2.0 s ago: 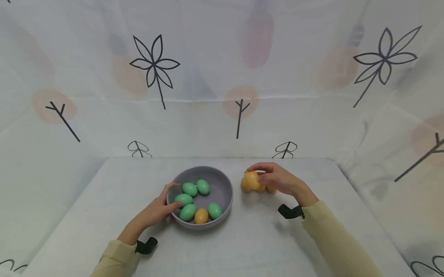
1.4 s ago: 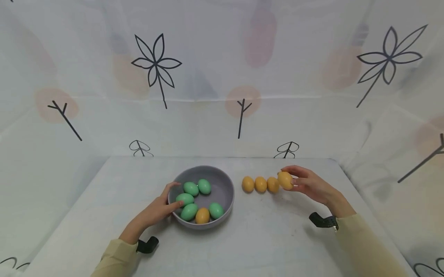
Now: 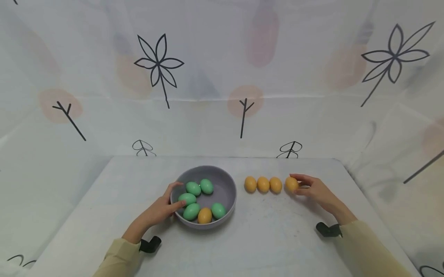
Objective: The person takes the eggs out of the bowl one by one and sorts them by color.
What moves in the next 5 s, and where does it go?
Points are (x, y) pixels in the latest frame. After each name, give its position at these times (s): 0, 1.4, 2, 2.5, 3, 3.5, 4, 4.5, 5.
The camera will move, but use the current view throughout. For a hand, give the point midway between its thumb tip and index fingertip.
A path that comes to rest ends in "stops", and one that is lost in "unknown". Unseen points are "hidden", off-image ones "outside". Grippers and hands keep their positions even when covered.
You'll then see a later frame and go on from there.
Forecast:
right hand: (297, 184) (300, 176) (268, 180) (238, 177) (211, 179) (199, 190) (209, 209) (210, 213) (210, 216)

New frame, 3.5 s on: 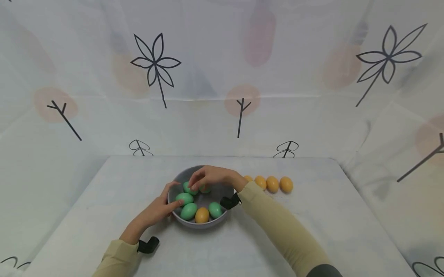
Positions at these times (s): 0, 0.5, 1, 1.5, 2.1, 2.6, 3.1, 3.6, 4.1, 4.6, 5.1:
yellow egg: (202, 215) (202, 215) (202, 216) (203, 217) (200, 208) (203, 196) (221, 183) (250, 174) (280, 171) (298, 170) (301, 178)
right hand: (197, 189) (207, 208) (207, 212) (208, 216) (204, 207) (208, 194) (228, 181) (257, 173) (287, 168) (305, 166) (306, 178)

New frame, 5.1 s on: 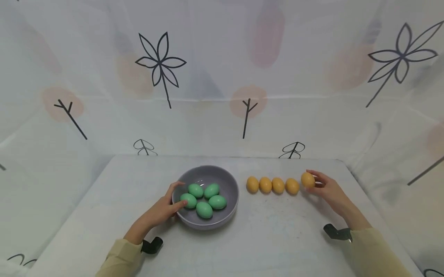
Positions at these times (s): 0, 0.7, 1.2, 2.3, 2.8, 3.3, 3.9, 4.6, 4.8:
right hand: (313, 180) (311, 186) (310, 187) (314, 171) (280, 170) (239, 177) (202, 173) (200, 192) (201, 193)

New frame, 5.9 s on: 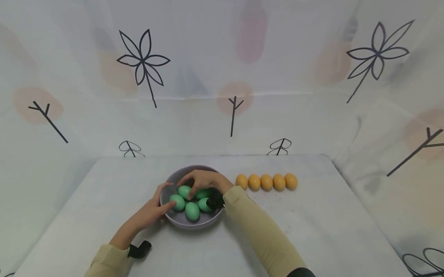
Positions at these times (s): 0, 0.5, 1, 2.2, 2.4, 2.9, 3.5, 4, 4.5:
green egg: (185, 192) (186, 192) (183, 184) (203, 179) (216, 178) (239, 188) (243, 204) (245, 209) (244, 208)
right hand: (188, 194) (189, 194) (185, 185) (207, 179) (220, 179) (244, 188) (249, 204) (250, 208) (251, 207)

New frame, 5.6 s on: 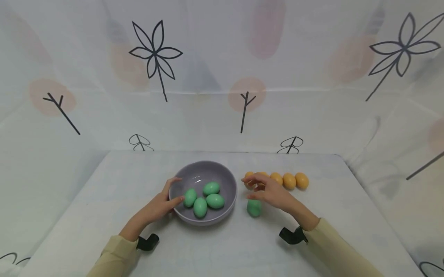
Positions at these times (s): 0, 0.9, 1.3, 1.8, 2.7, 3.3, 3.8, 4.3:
green egg: (190, 198) (190, 198) (190, 198) (190, 198) (190, 199) (190, 193) (190, 187) (197, 181)
right hand: (251, 190) (216, 182) (199, 186) (192, 188) (193, 199) (192, 191) (192, 185) (199, 180)

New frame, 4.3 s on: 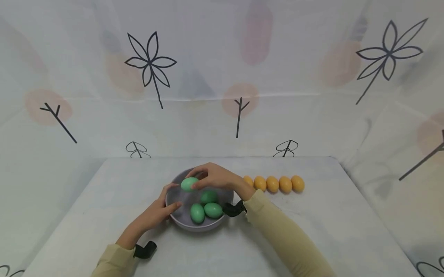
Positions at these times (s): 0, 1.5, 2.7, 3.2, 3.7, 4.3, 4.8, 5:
green egg: (190, 185) (269, 195) (267, 207) stops
right hand: (195, 185) (274, 190) (271, 208) (269, 209) (270, 209) (272, 209) stops

